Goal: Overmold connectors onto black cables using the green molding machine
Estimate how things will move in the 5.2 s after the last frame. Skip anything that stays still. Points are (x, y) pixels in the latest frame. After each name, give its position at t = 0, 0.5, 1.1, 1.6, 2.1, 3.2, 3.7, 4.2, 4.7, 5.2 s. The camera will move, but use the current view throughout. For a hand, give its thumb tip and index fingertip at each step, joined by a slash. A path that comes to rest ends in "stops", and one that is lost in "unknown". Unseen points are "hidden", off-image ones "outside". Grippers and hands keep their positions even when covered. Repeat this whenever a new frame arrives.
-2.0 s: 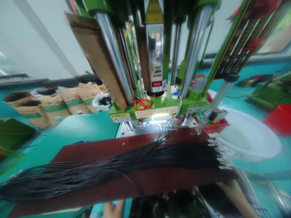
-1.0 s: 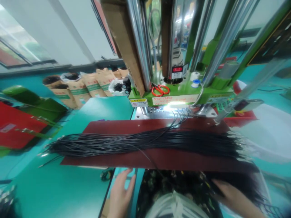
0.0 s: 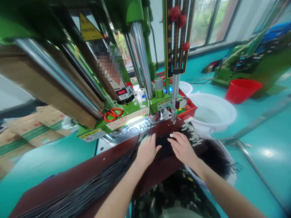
bunch of black cables with metal connectors: hidden (156, 130) (156, 129) (161, 134) (179, 135) (194, 152) (183, 172) (160, 160) (157, 164) (170, 160)
metal connector holder bar: hidden hidden hidden hidden hidden hidden hidden (156, 122) (160, 129) (170, 138)
left hand: (159, 145)/(155, 136) (154, 135)/(154, 135) (152, 137)/(149, 141) (154, 144)/(148, 148) (177, 143)/(175, 149) (200, 149)/(201, 154) (187, 153)/(188, 159) (160, 146)/(163, 151) (157, 150)/(160, 153) (178, 152)/(176, 156)
right hand: (173, 143)/(168, 138) (180, 146)/(173, 141) (163, 145)/(159, 142) (190, 130)/(176, 118) (186, 128)/(181, 121) (187, 143)/(179, 145) (173, 151)/(164, 149) (160, 125)/(156, 122) (168, 133)/(168, 134) (177, 143)/(174, 145)

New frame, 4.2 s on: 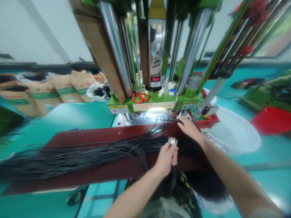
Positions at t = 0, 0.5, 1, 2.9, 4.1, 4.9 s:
bunch of black cables with metal connectors: (173, 156) (169, 159) (181, 160) (174, 158) (174, 161) (174, 162)
metal connector holder bar: (175, 120) (177, 128) (187, 140) (182, 140) (180, 141) (179, 141)
left hand: (178, 144)/(177, 150) (173, 146)/(173, 150) (193, 156)/(188, 159) (180, 147)/(175, 150) (178, 145)/(176, 151) (177, 143)/(175, 151)
right hand: (178, 124)/(175, 120) (185, 135)/(184, 136) (194, 147)/(189, 148) (192, 152)/(186, 144) (191, 154)/(185, 147) (190, 155)/(184, 147)

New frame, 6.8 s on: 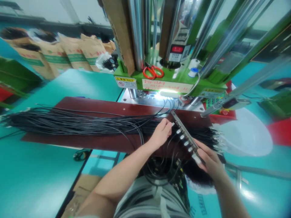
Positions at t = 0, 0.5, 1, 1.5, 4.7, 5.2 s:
bunch of black cables with molded plugs: (165, 109) (165, 109) (165, 109) (165, 109) (170, 105) (172, 100)
bunch of black cables with metal connectors: (175, 149) (175, 151) (179, 146) (171, 132) (173, 129) (173, 129)
metal connector holder bar: (185, 132) (181, 133) (186, 138) (159, 119) (167, 119) (167, 119)
left hand: (173, 123)/(169, 128) (172, 124)/(169, 129) (172, 128)/(172, 126) (149, 118)/(151, 118) (173, 96)/(178, 97) (174, 87)/(183, 90)
right hand: (197, 148)/(190, 139) (193, 150)/(188, 139) (204, 146)/(197, 136) (183, 117)/(179, 118) unknown

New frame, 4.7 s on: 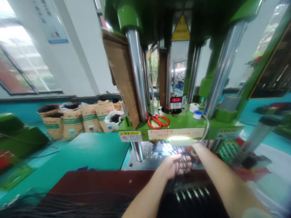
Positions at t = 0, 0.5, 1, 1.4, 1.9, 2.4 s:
bunch of black cables with molded plugs: (181, 166) (182, 165) (192, 198) outside (83, 153) (113, 158)
bunch of black cables with metal connectors: (193, 206) (193, 206) (193, 206) (193, 206) (193, 206) (199, 215)
metal connector holder bar: hidden hidden (177, 152) (185, 148) (185, 163) (182, 164)
left hand: (181, 154)/(186, 153) (181, 151)/(190, 151) (197, 185)/(200, 193) outside (77, 145)/(80, 148) (115, 146)/(115, 153)

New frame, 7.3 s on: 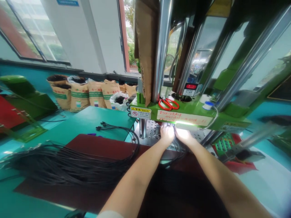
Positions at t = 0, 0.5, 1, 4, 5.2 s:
bunch of black cables with metal connectors: (175, 151) (175, 151) (174, 150) (180, 155) (180, 155)
right hand: (176, 128)/(174, 129) (176, 128)/(175, 127) (175, 132)/(174, 130) outside outside

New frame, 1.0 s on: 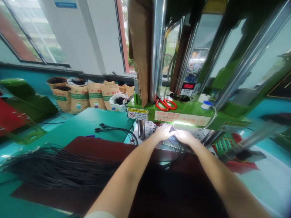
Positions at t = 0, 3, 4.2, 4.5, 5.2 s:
bunch of black cables with metal connectors: (174, 150) (179, 156) stops
right hand: (174, 132)/(173, 130) outside outside outside outside

